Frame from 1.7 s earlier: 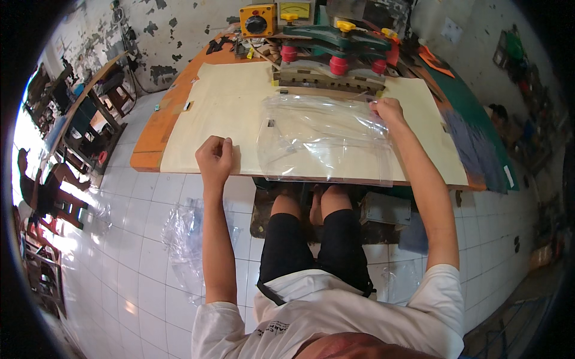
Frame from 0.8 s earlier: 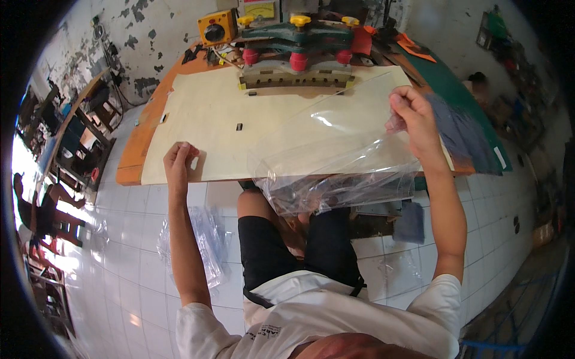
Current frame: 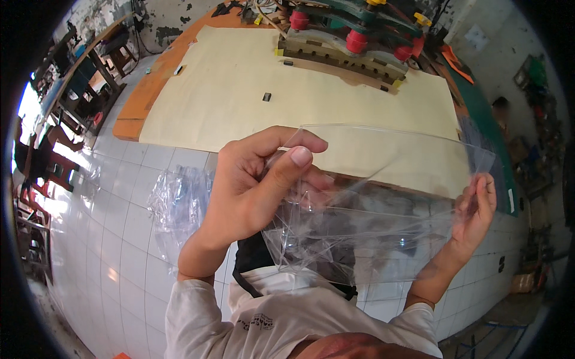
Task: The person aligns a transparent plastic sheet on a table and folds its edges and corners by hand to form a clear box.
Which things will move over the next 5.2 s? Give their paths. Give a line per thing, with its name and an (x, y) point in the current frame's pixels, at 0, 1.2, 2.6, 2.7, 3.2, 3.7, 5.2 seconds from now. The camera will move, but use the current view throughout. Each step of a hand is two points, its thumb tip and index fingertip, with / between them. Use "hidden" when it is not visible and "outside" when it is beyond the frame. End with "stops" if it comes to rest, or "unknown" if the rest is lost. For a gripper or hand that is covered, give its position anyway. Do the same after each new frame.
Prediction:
transparent plastic box sheet: (377, 206) (370, 194) (351, 159) (347, 155) (346, 146) stops
left hand: (302, 149)/(319, 149) (299, 149)/(297, 159) (340, 108)/(340, 112) (341, 111)/(337, 114) (342, 110)/(341, 115) (347, 108)/(345, 120) (356, 107)/(347, 117)
right hand: (484, 177)/(480, 179) (470, 151)/(465, 149) (352, 110)/(354, 128) (351, 114)/(355, 133) (354, 121)/(363, 141) stops

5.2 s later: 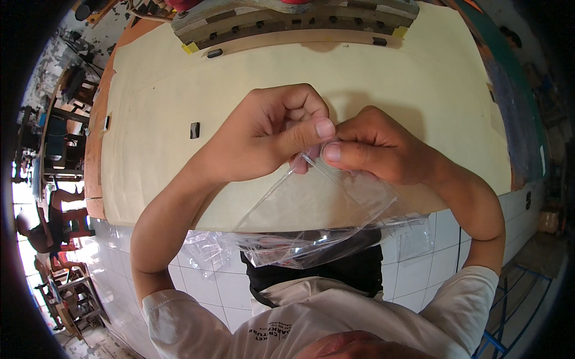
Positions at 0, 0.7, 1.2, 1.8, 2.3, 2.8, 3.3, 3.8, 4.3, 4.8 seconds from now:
transparent plastic box sheet: (325, 211) (332, 208) (347, 199) (345, 182) (346, 179) (338, 176) (336, 163) (355, 250) (355, 271) (366, 281)
left hand: (331, 120)/(320, 136) (328, 137)/(311, 155) (313, 147)/(308, 157) (276, 116)/(275, 137) (263, 108)/(261, 135) (259, 98)/(247, 124) (141, 45)/(217, 71) (142, 223)/(215, 199) outside/(249, 334) outside
right hand: (328, 156)/(352, 178) (346, 138)/(358, 166) (393, 96)/(409, 128) (456, 51)/(462, 92) (465, 42)/(470, 85) (477, 40)/(481, 80) (508, 37)/(506, 72) (536, 147)/(518, 124) (458, 228)/(469, 190) (457, 225)/(460, 187)

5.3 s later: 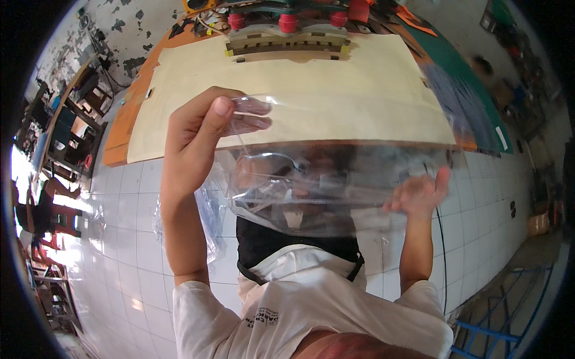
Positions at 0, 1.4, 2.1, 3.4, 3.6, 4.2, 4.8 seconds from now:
transparent plastic box sheet: (337, 163) (334, 156) (339, 155) (347, 154) (345, 159) (345, 159) (334, 176)
left hand: (219, 94)/(245, 99) (318, 145)/(309, 103) (327, 150)/(316, 118) (321, 139)/(312, 110) (317, 129)/(312, 109) (331, 117)/(327, 93) (339, 111)/(339, 111)
right hand: (443, 172)/(415, 177) (342, 152)/(308, 127) (357, 157)/(309, 137) (344, 139)/(324, 117) (327, 144)/(315, 133) (344, 130)/(323, 115) (345, 149)/(284, 143)

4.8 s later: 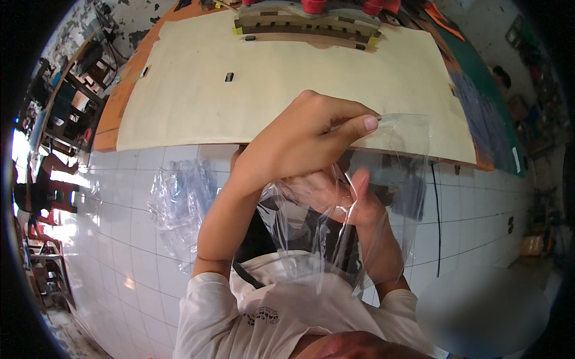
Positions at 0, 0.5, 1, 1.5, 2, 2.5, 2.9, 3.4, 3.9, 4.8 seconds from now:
transparent plastic box sheet: (350, 199) (358, 184) (353, 181) (362, 178) (369, 188) (370, 187) (364, 182) (390, 179) (402, 220) (380, 210)
left hand: (369, 121)/(366, 119) (361, 109)/(359, 100) (288, 57)/(308, 52) (284, 175)/(300, 113) (317, 119)/(329, 106) (285, 115)/(306, 111) (241, 115)/(271, 119) (255, 181)/(272, 162) (369, 281)/(393, 140) (353, 241)/(350, 105)
right hand: (369, 170)/(294, 147) (405, 129)/(320, 116) (398, 124)/(309, 123) (399, 129)/(323, 107) (311, 162)/(293, 135) (319, 149)/(303, 130) (428, 106)/(414, 97) (434, 152)/(435, 139) (333, 239)/(330, 226) (328, 209)/(334, 163)

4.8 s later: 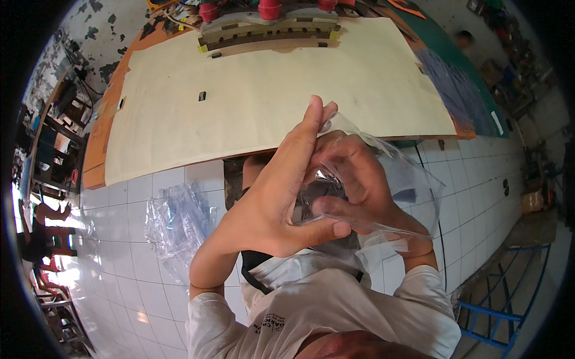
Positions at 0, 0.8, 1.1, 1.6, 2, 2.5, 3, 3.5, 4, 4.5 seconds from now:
transparent plastic box sheet: (364, 196) (362, 189) (354, 186) (344, 176) (345, 175) (346, 184) (369, 153) (364, 134) (363, 149) (360, 149)
left hand: (344, 230)/(317, 103) (344, 232)/(326, 108) (321, 169)/(328, 107) (314, 143)/(334, 109) (311, 197)/(329, 106) (304, 183)/(325, 111) (242, 248)/(271, 146) (272, 149)/(274, 89) (274, 87)/(288, 75) (268, 69)/(289, 71)
right hand: (315, 204)/(312, 160) (344, 210)/(340, 167) (354, 204)/(343, 166) (349, 192)/(329, 165) (336, 191)/(315, 165) (328, 196)/(294, 170) (466, 134)/(478, 75) (412, 67)/(404, 39) (313, 100)/(297, 89) (289, 97)/(271, 91)

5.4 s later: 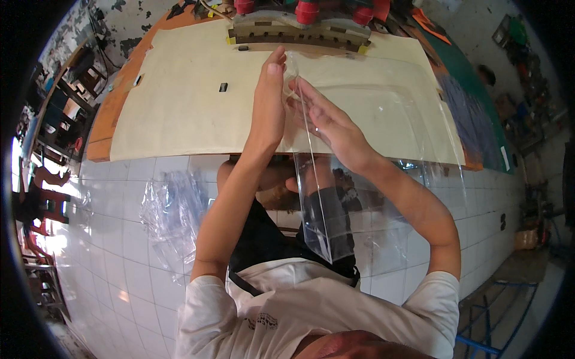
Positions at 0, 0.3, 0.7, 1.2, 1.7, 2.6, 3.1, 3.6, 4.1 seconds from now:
transparent plastic box sheet: (368, 148) (369, 131) (364, 130) (370, 131) stops
left hand: (273, 61)/(283, 50) (284, 60)/(287, 48) (285, 61)/(288, 52) (295, 68)/(287, 58) (297, 74)/(284, 58) (297, 66)/(284, 57) (300, 70)/(286, 61) (286, 59)/(309, 60) (288, 60)/(301, 60)
right hand: (307, 111)/(298, 81) (305, 80)/(288, 70) (308, 69)/(297, 60) (297, 68)/(296, 53) (306, 70)/(312, 50) (309, 71)/(308, 58) (337, 73)/(344, 58) (317, 63)/(295, 64) (307, 66)/(287, 69)

